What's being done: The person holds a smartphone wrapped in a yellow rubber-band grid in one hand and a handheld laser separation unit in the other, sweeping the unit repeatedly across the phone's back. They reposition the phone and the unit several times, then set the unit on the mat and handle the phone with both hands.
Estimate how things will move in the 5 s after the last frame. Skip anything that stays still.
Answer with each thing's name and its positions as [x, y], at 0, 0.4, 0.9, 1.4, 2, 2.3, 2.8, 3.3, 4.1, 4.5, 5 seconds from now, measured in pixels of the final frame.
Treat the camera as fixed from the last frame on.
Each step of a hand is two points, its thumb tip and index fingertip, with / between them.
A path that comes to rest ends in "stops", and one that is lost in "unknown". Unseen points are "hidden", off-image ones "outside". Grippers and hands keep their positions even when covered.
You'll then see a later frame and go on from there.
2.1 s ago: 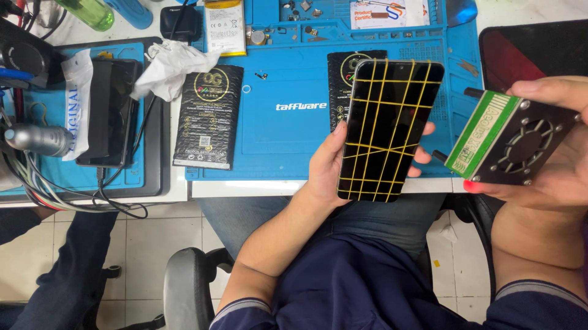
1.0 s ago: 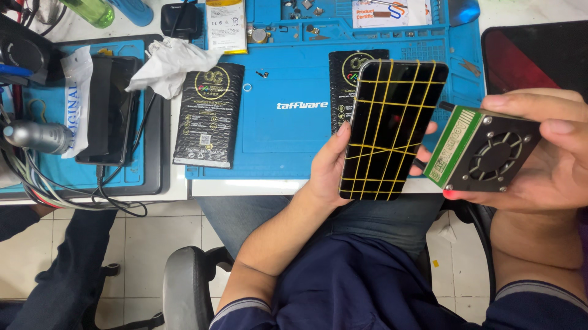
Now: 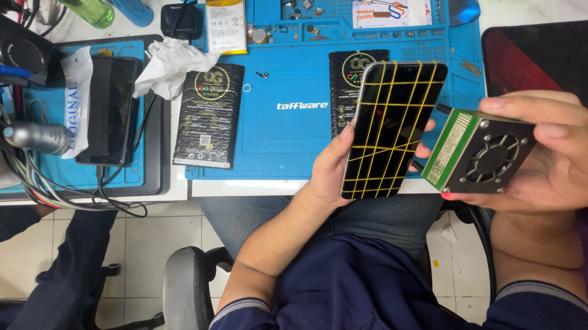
green and black box unit with fan: [480, 152] [480, 150] [484, 149] [484, 149] [481, 149] [482, 149] [531, 139] [527, 140] [492, 144] [489, 145] [488, 147]
left hand: [349, 124]/[401, 107] [349, 122]/[401, 105] [350, 122]/[398, 99] [348, 115]/[403, 104] [350, 116]/[406, 109] [349, 114]/[408, 111] [345, 113]/[408, 111] [344, 114]/[407, 113] [349, 114]/[403, 104] [355, 124]/[391, 94] [355, 126]/[394, 96]
right hand: [448, 193]/[474, 113] [432, 169]/[542, 115] [435, 160]/[538, 109] [434, 160]/[532, 109] [436, 162]/[531, 112] [436, 162]/[528, 115] [497, 170]/[479, 130] [520, 128]/[491, 133] [441, 172]/[529, 106] [440, 166]/[552, 105] [441, 172]/[552, 108]

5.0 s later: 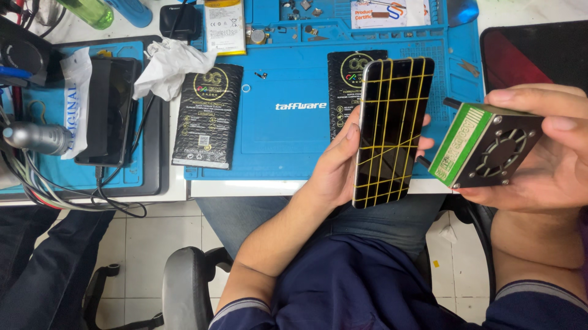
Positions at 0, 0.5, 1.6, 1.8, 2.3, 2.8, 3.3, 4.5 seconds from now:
black smartphone wrapped in yellow rubber bands: [391, 132] [388, 128] [393, 144] [392, 146] [393, 148] [393, 148] [392, 147] [385, 130]
green and black box unit with fan: [486, 147] [484, 145] [487, 146] [485, 147] [486, 148] [485, 148] [483, 147] [402, 172]
left hand: [353, 127]/[393, 96] [357, 109]/[401, 93] [372, 128]/[405, 107] [366, 116]/[414, 113] [366, 117]/[416, 119] [365, 117]/[416, 120] [360, 116]/[415, 119] [350, 110]/[392, 110]
right hand: [439, 172]/[549, 109] [439, 173]/[545, 110] [448, 177]/[550, 114] [444, 175]/[543, 117] [448, 172]/[548, 117] [447, 174]/[546, 115] [444, 180]/[546, 115] [392, 199]/[421, 147]

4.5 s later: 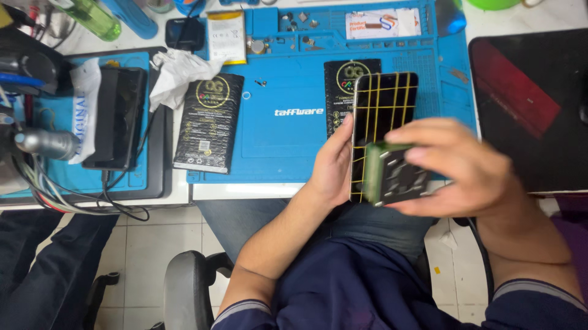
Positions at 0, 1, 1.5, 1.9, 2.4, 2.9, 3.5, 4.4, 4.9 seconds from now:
black smartphone wrapped in yellow rubber bands: [381, 136] [368, 101] [373, 109] [374, 108] [378, 115] [378, 115] [379, 116] [381, 124] [383, 123]
green and black box unit with fan: [397, 174] [374, 120] [392, 96] [397, 104] [406, 82] [380, 134] [378, 143] [415, 88] [393, 118]
left hand: [347, 116]/[388, 116] [343, 69]/[379, 75] [349, 78]/[383, 83] [349, 78]/[383, 86] [357, 82]/[392, 89] [357, 83]/[390, 92] [357, 85]/[389, 95] [366, 90]/[401, 105] [362, 90]/[388, 100]
right hand: [388, 201]/[414, 149] [369, 157]/[343, 128] [376, 123]/[372, 83] [382, 134]/[400, 88] [386, 115]/[403, 72] [370, 156]/[371, 130] [370, 164]/[369, 137] [389, 116]/[406, 79] [375, 143]/[384, 113]

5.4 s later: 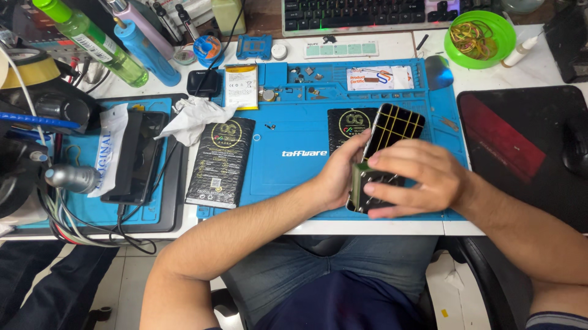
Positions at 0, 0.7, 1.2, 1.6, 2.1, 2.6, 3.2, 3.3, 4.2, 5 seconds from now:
black smartphone wrapped in yellow rubber bands: [384, 159] [383, 162] [366, 138] [386, 155] [382, 163] [370, 145] [387, 164] [385, 165] [368, 136] [375, 142]
green and black box unit with fan: [378, 190] [431, 120] [391, 171] [400, 156] [438, 113] [390, 168] [424, 130] [432, 121] [389, 190] [487, 90]
left hand: [365, 133]/[391, 144] [361, 125]/[405, 141] [337, 111]/[381, 114] [366, 128]/[387, 131] [364, 123]/[411, 139] [343, 116]/[380, 124] [373, 132]/[402, 139] [371, 129]/[411, 144] [338, 109]/[389, 108] [342, 110]/[396, 118]
right hand: [368, 208]/[370, 184] [404, 149]/[428, 111] [380, 198]/[384, 164] [385, 188]/[395, 153] [414, 143]/[443, 101] [378, 193]/[385, 159] [404, 165]/[425, 123] [414, 156]/[436, 112] [377, 217]/[384, 185] [503, 133]/[512, 81]

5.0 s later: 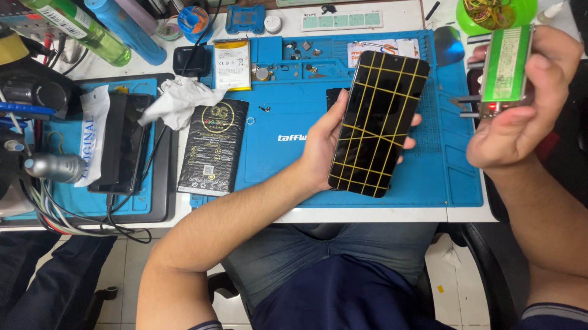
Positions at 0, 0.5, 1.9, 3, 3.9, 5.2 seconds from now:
black smartphone wrapped in yellow rubber bands: [377, 124] [380, 131] [350, 112] [346, 168] [350, 167] [352, 148]
green and black box unit with fan: [503, 68] [511, 71] [514, 60] stops
left hand: [342, 89]/[399, 98] [344, 95]/[403, 105] [297, 72]/[382, 74] [302, 122]/[366, 127] [315, 117]/[380, 140] [299, 124]/[367, 115]
right hand: [516, 115]/[531, 56] [516, 121]/[539, 52] outside [389, 167]/[380, 170] [391, 155]/[400, 144] [399, 104]/[390, 67]

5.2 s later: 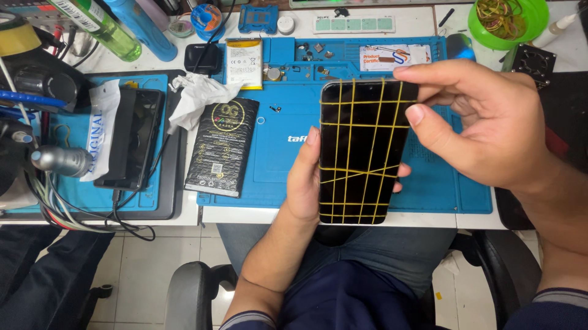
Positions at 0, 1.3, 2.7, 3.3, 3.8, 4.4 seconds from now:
black smartphone wrapped in yellow rubber bands: [363, 151] [371, 158] [379, 158] [381, 154] [381, 151] [341, 125]
left hand: [310, 125]/[377, 118] [324, 136]/[376, 108] [337, 125]/[393, 120] [338, 122]/[395, 119] [333, 121]/[392, 118] [288, 115]/[343, 102]
right hand: [413, 108]/[406, 71] [433, 106]/[414, 82] [409, 106]/[382, 82] [409, 102]/[387, 69] [403, 99]/[389, 68] [360, 212]/[362, 120]

